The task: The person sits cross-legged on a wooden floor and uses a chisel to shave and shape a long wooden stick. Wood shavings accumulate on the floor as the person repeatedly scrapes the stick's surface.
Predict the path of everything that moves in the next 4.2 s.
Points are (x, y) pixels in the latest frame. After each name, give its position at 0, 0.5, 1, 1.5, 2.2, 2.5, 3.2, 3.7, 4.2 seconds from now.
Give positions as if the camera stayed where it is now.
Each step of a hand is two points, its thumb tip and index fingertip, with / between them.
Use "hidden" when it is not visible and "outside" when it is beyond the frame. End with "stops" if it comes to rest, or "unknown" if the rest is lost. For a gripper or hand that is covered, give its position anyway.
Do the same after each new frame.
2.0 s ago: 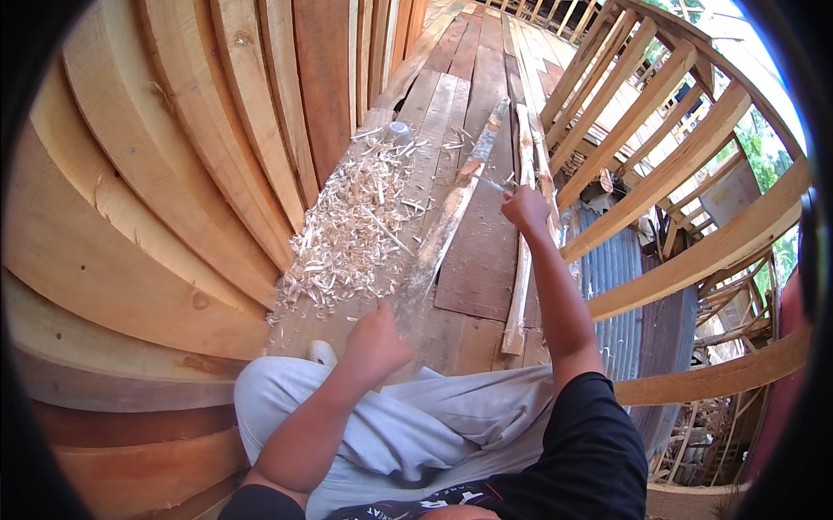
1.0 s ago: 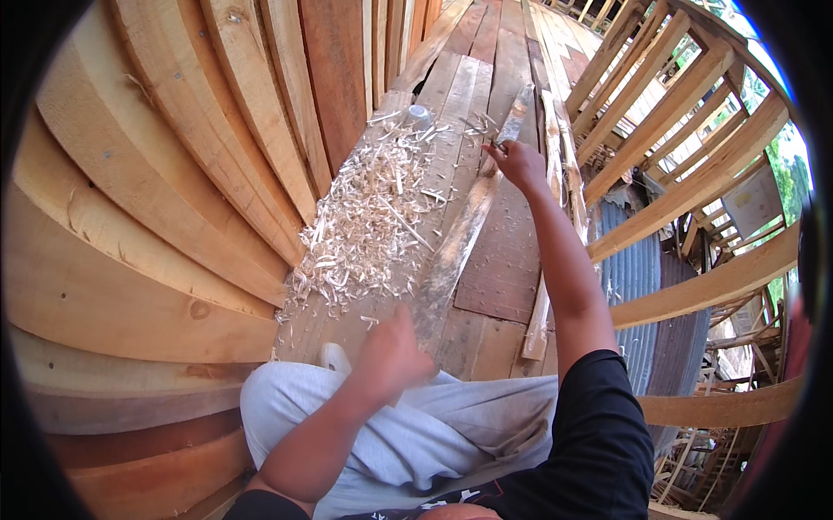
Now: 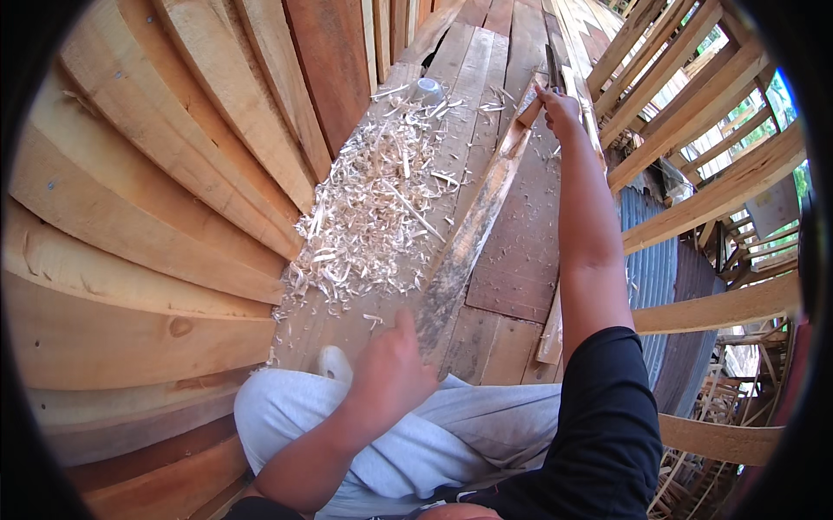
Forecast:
long wooden stick: (484, 204) (482, 197) (476, 199) (470, 206) (494, 209) (492, 229) (509, 225) (511, 232) (506, 236)
knife-like chisel with dark handle: (552, 88) (577, 102) (567, 119) (561, 140) (558, 95) (558, 262) (507, 225) (479, 245) (454, 304)
left hand: (423, 362)/(405, 330) (411, 359)/(402, 318) (403, 361)/(392, 317) (410, 360)/(387, 322) (434, 347)/(415, 312) (451, 355)/(430, 324) (466, 351)/(446, 319) (461, 354)/(453, 344) (460, 363)/(468, 339)
right hand: (535, 87)/(542, 100) (554, 106)/(564, 117) (547, 119)/(555, 128) (538, 143)/(537, 150) (556, 117)/(558, 130) (550, 249)/(546, 251) (519, 254)/(527, 251) (503, 261)/(511, 287) (495, 287)/(499, 312)

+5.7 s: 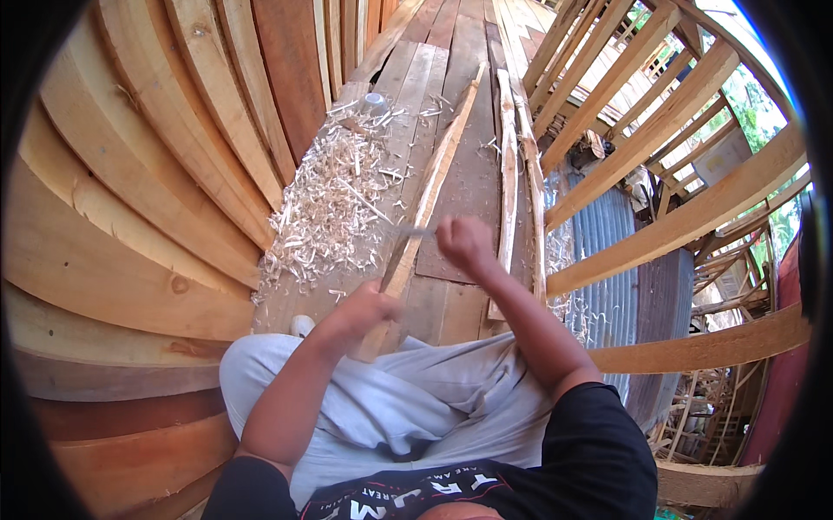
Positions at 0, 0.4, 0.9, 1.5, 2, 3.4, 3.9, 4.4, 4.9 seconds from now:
knife-like chisel with dark handle: (416, 233) (449, 206) (420, 227) (421, 212) (420, 218) (447, 188) (453, 185) (454, 190) (429, 220)
left hand: (401, 307)/(400, 293) (409, 313)/(407, 303) (400, 311)/(404, 292) (402, 306)/(403, 288) (403, 305)/(400, 301) (408, 319)/(406, 314) (408, 318)/(407, 313) (408, 315)/(408, 310) (401, 308)/(399, 297)
right hand: (442, 219)/(451, 239) (462, 208)/(465, 228) (449, 212)/(457, 235) (444, 202)/(450, 229) (446, 203)/(450, 227) (459, 197)/(460, 223) (464, 192)/(467, 219) (462, 199)/(464, 223) (443, 213)/(449, 234)

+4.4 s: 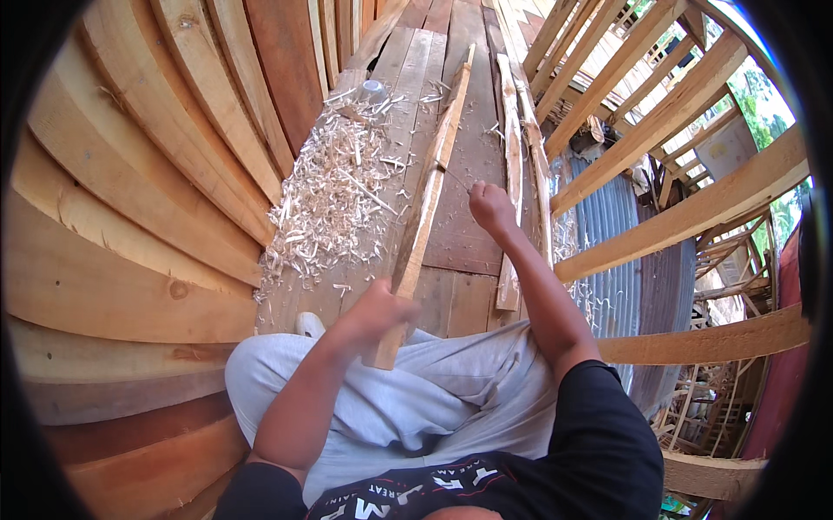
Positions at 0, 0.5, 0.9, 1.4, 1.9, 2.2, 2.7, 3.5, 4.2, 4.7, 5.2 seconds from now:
long wooden stick: (431, 192) (425, 187) (418, 180) (418, 175) (421, 180) (422, 181) (427, 187) (433, 171) (437, 168) (432, 176) (437, 187)
knife-like chisel with dark handle: (454, 178) (430, 209) (413, 217) (403, 208) (424, 201) (416, 208) (448, 182) (428, 209) (432, 203) (400, 241) (431, 195)
left hand: (414, 310)/(413, 304) (407, 303)/(404, 291) (399, 283)/(401, 271) (400, 285)/(403, 268) (407, 294)/(407, 279) (410, 297)/(409, 286) (421, 299)/(415, 293) (411, 296)/(405, 290) (401, 290)/(402, 284) (409, 285)/(413, 276) (425, 306)/(424, 292)
right hand: (463, 187)/(466, 211) (445, 202)/(452, 223) (440, 197)/(450, 220) (434, 203)/(444, 229) (446, 193)/(455, 218) (444, 192)/(453, 221) (463, 185)/(467, 209) (451, 204)/(456, 221) (444, 224)/(446, 236) (425, 233)/(436, 260) (456, 197)/(459, 217)

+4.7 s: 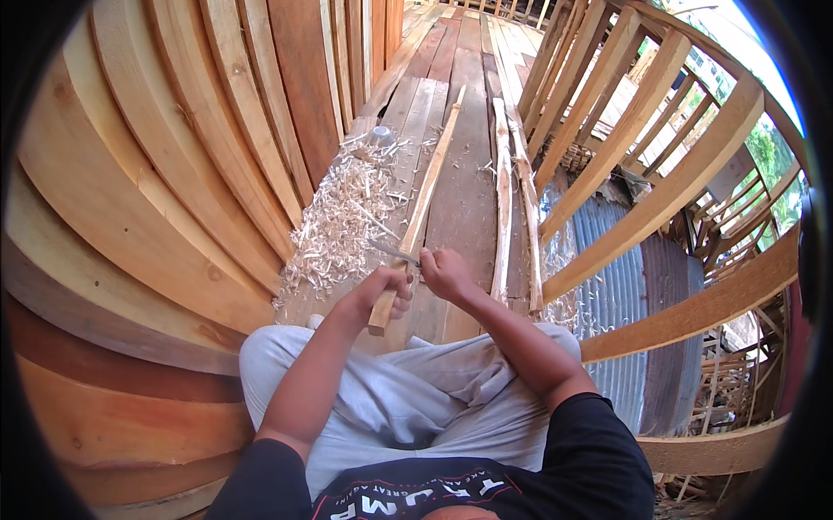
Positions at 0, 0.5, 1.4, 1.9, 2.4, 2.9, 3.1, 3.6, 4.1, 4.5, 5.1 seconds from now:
long wooden stick: (424, 199) (429, 208) (421, 209) (420, 210) (421, 208) (420, 201) (432, 202) (442, 204) (429, 212) stops
knife-like chisel with dark handle: (401, 256) (429, 220) (422, 248) (425, 236) (439, 222) (454, 209) (435, 209) (441, 216) (453, 239) (439, 234) (439, 231)
left hand: (405, 287)/(410, 282) (417, 304)/(419, 295) (411, 306)/(410, 302) (415, 308)/(411, 303) (413, 308)/(411, 305) (402, 297)/(402, 296) (405, 302)/(405, 300) (405, 305)/(403, 303) (400, 298)/(404, 287) (399, 293)/(406, 281) (397, 288)/(407, 279)
right hand: (422, 249)/(432, 273) (449, 221)/(454, 239) (444, 231)/(449, 249) (448, 218)/(456, 241) (474, 222)/(482, 240) (463, 206)/(445, 241) (441, 223)/(432, 253) (437, 236)/(436, 252) (446, 238)/(463, 261) (439, 279)/(464, 278) (439, 264)/(468, 270)

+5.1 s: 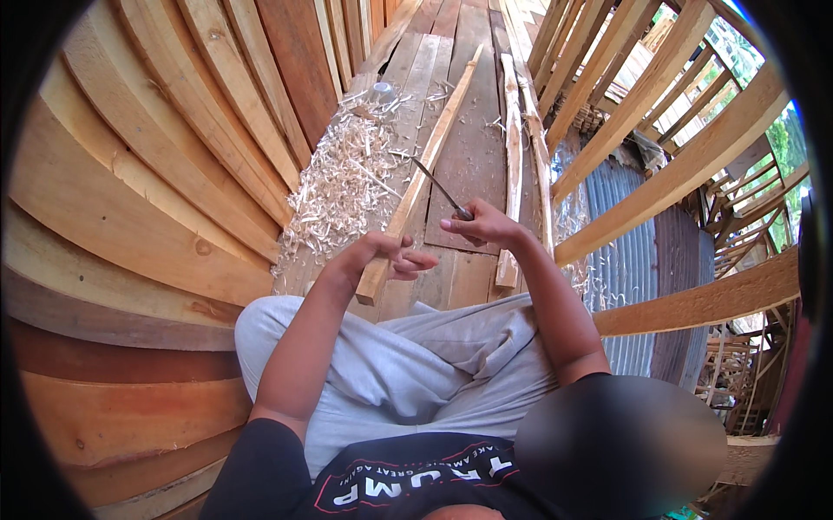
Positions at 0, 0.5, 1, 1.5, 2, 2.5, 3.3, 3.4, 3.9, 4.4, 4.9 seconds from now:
knife-like chisel with dark handle: (442, 190) (442, 190) (477, 170) (488, 169) (482, 172) (418, 203) (411, 214) (411, 213) (408, 220) (420, 199) (423, 200)
left hand: (396, 253)/(408, 242) (406, 250)/(420, 243) (412, 244)/(420, 247) (412, 247)/(423, 260) (413, 247)/(417, 247) (418, 257)/(412, 249) (405, 260)/(390, 247) (404, 259)/(389, 247) (396, 268)/(382, 256) stops
right hand: (443, 225)/(474, 231) (442, 224)/(473, 230) (459, 220)/(483, 215) (468, 212)/(486, 208) (464, 210)/(477, 206) (432, 218)/(454, 233) (436, 200)/(450, 219) (437, 197)/(450, 217) (442, 200)/(448, 219) (444, 192)/(452, 210) (442, 193)/(454, 211)

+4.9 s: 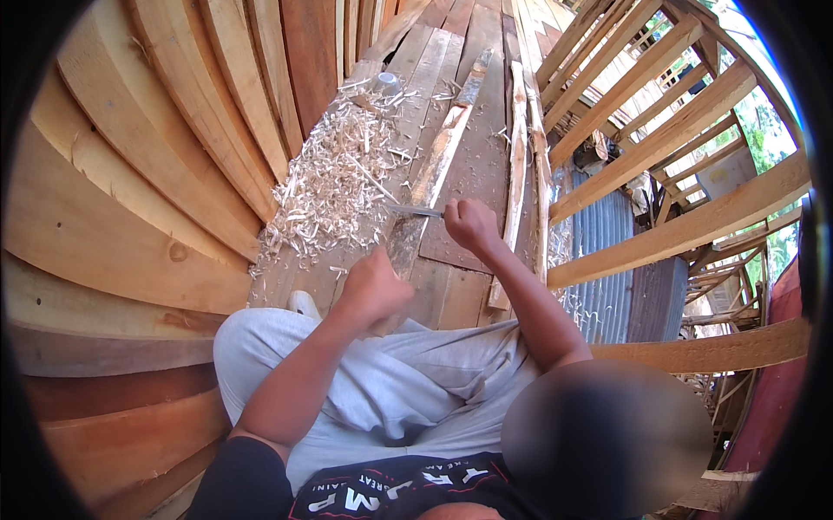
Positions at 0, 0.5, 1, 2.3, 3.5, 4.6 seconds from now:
long wooden stick: (428, 185) (426, 188) (434, 188) (446, 189) (437, 190) (449, 193)
knife-like chisel with dark handle: (423, 212) (418, 217) hidden (423, 209) (418, 225) (469, 181)
left hand: (400, 286)/(380, 266) (404, 290)/(383, 268) (411, 294)/(389, 273) (402, 238)/(415, 269) (398, 245)/(407, 274) (401, 248)/(413, 280)
right hand: (446, 208)/(455, 227) (454, 207)/(458, 222) (490, 189)/(491, 208) (449, 211)/(453, 240) (453, 213)/(457, 237) (475, 191)/(477, 209)

